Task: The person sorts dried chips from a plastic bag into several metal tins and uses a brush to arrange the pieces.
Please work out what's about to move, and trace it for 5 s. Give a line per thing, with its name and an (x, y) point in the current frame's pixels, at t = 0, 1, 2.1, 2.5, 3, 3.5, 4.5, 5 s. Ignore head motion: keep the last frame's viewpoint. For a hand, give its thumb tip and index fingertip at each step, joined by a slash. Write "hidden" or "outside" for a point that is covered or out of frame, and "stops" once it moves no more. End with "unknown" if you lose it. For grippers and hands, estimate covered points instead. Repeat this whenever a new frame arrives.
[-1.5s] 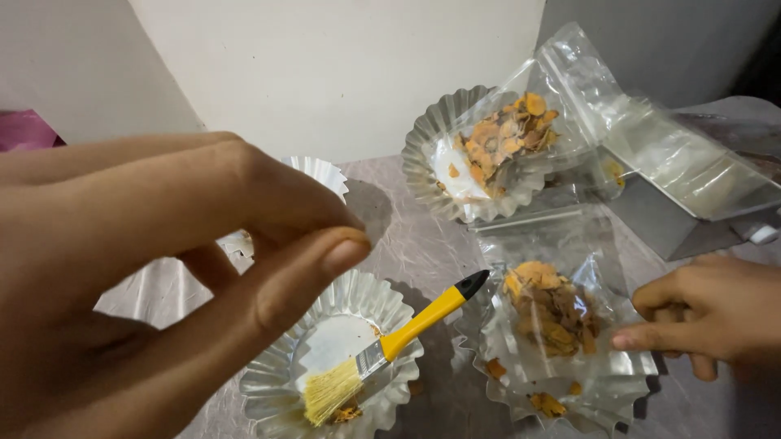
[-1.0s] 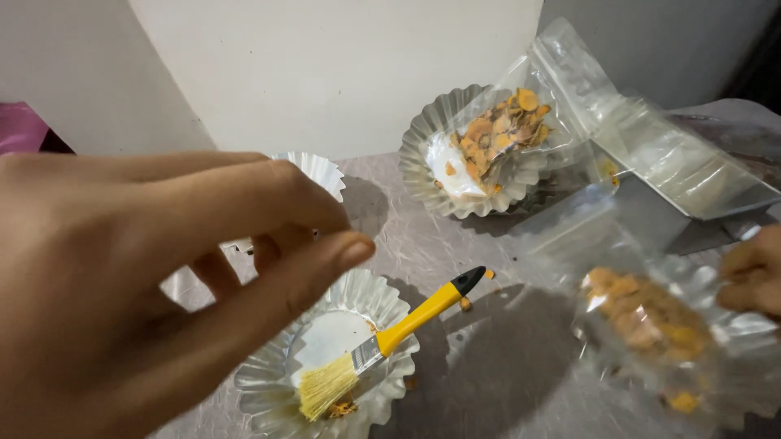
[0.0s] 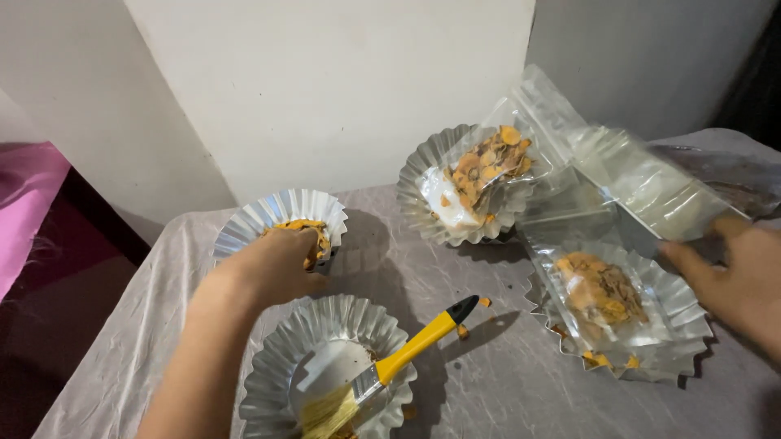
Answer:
yellow-handled paintbrush: (386, 370) hidden (496, 425) (568, 366) (578, 352) (590, 281) (578, 336) (578, 308)
fluted metal tin with loose chips: (281, 238) (354, 282) (355, 264) (313, 238) (295, 235) stops
mostly empty fluted metal tin: (327, 376) (386, 411) (372, 403) (444, 394) stops
round orange dried chip: hidden hidden hidden hidden hidden hidden (414, 290) (428, 316)
left hand: (322, 281)/(308, 268) (365, 356)/(394, 315) (349, 338)/(395, 287) (328, 289)/(338, 275) (324, 262)/(351, 245) (323, 232)/(321, 228) (415, 270)/(412, 289) (429, 294)/(427, 306)
right hand: (662, 243)/(700, 254) outside outside/(441, 370) (556, 393)/(529, 338) (595, 341)/(537, 361) (585, 253)/(554, 288) (553, 357)/(543, 310) (563, 325)/(532, 283)

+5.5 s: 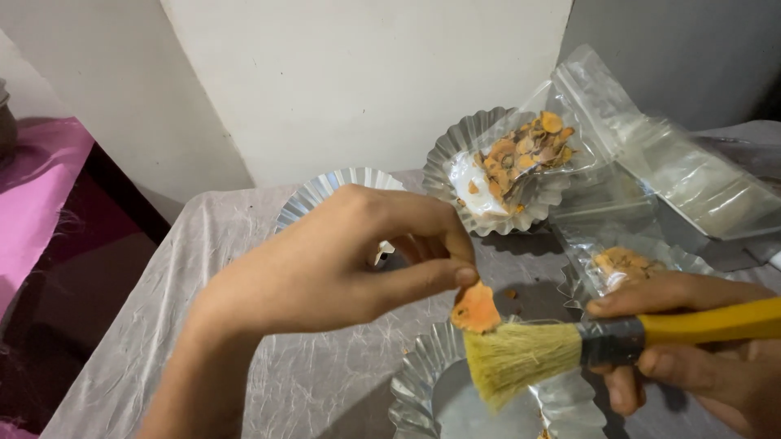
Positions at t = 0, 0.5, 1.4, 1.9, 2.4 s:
yellow-handled paintbrush: (641, 334) (643, 325) (652, 322) (655, 325) (662, 309)
round orange dried chip: (475, 310) (484, 349) (496, 343) (503, 347) (509, 331)
left hand: (472, 280)/(474, 287) (492, 319)/(490, 323) (497, 319)/(503, 341) (505, 334)/(516, 318) (466, 290)/(519, 328)
right hand: (641, 355)/(595, 303) (649, 352)/(605, 287) (661, 343)/(614, 283) (668, 335)/(611, 295) (680, 310)/(620, 286)

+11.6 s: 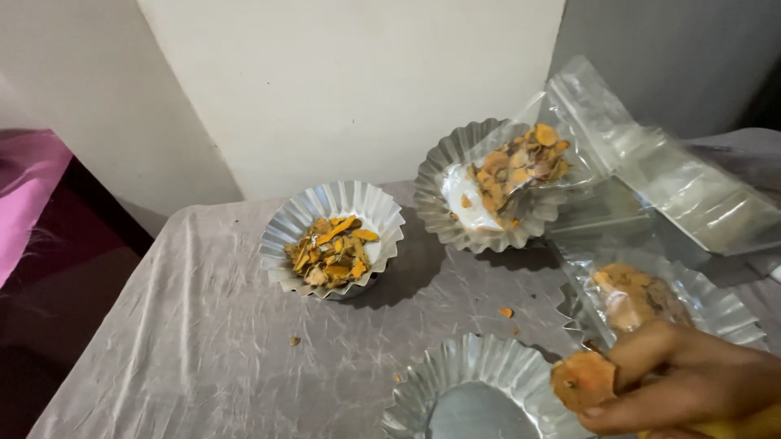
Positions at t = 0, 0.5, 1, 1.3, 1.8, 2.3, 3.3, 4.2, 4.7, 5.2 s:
yellow-handled paintbrush: (696, 433) (767, 411) (720, 395) (684, 384) (636, 360) (674, 391) (639, 317) (616, 346) (563, 373) (601, 340)
round orange dried chip: (582, 379) (534, 381) (517, 371) (485, 344) (491, 349) (479, 370) hidden hidden hidden hidden
curled yellow dried chip: hidden hidden hidden hidden hidden hidden hidden (306, 274) (422, 278) (437, 295)
right hand: (579, 420)/(657, 412) (551, 421)/(582, 420) (558, 419)/(529, 423) (694, 367)/(648, 324) (628, 357)/(582, 371) (726, 384)/(619, 363) (698, 278)/(634, 269) (668, 346)/(649, 328) outside/(600, 402) (673, 370)/(669, 382)

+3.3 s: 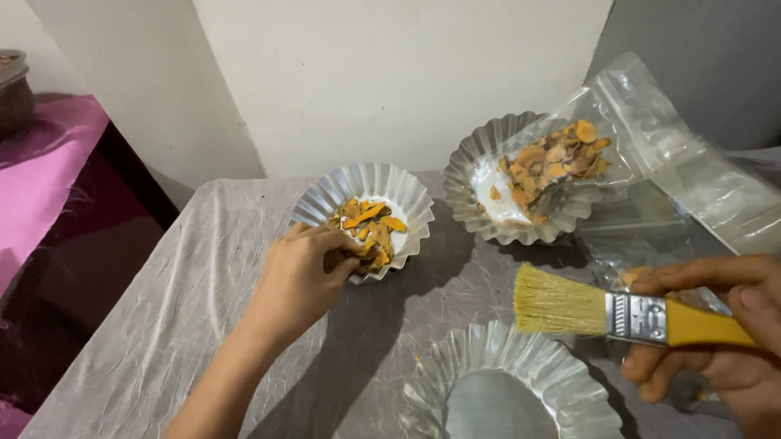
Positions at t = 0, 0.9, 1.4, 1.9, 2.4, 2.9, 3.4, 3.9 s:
yellow-handled paintbrush: (665, 322) (641, 347) (585, 368) (618, 346) (643, 367) (653, 312) (627, 324) (630, 331)
fluted metal tin with loose chips: (361, 222) (361, 222) (361, 222) (361, 222) (361, 222) (361, 222) (367, 228) (401, 289)
curled yellow dried chip: hidden (333, 253) (450, 265) (465, 282) (449, 302) hidden hidden hidden
left hand: (355, 263)/(362, 255) (357, 255)/(363, 254) (433, 278)/(437, 273) (442, 291)/(447, 282) (441, 288)/(452, 286) (400, 277)/(413, 260) (358, 270)/(366, 267) (366, 337)/(393, 315)
right hand: (732, 287)/(663, 275) (697, 349)/(677, 332) outside/(621, 398) (690, 380)/(685, 393) (765, 379)/(702, 329) (760, 288)/(724, 305) (769, 299)/(698, 295) (766, 302)/(688, 299)

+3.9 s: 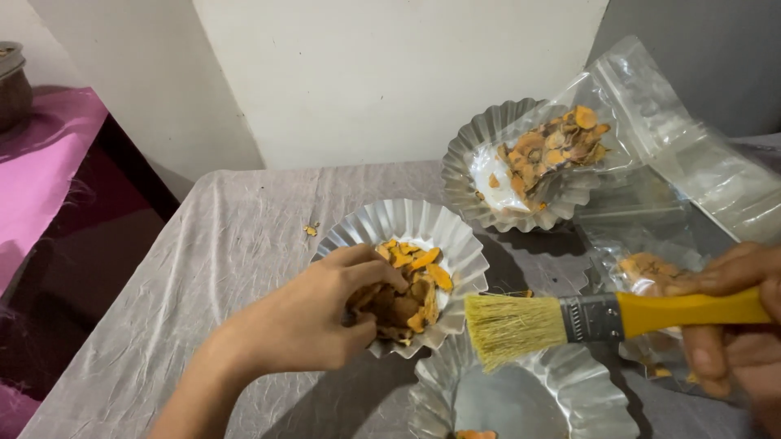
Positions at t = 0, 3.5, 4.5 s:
yellow-handled paintbrush: (628, 315) (618, 250) (540, 339)
fluted metal tin with loose chips: (400, 276) (383, 250) (383, 250)
left hand: (366, 323)/(393, 302) (390, 258)/(379, 252) (411, 254)/(411, 258)
right hand: (765, 284)/(687, 282) (717, 259)/(675, 247) (634, 376)/(598, 344)

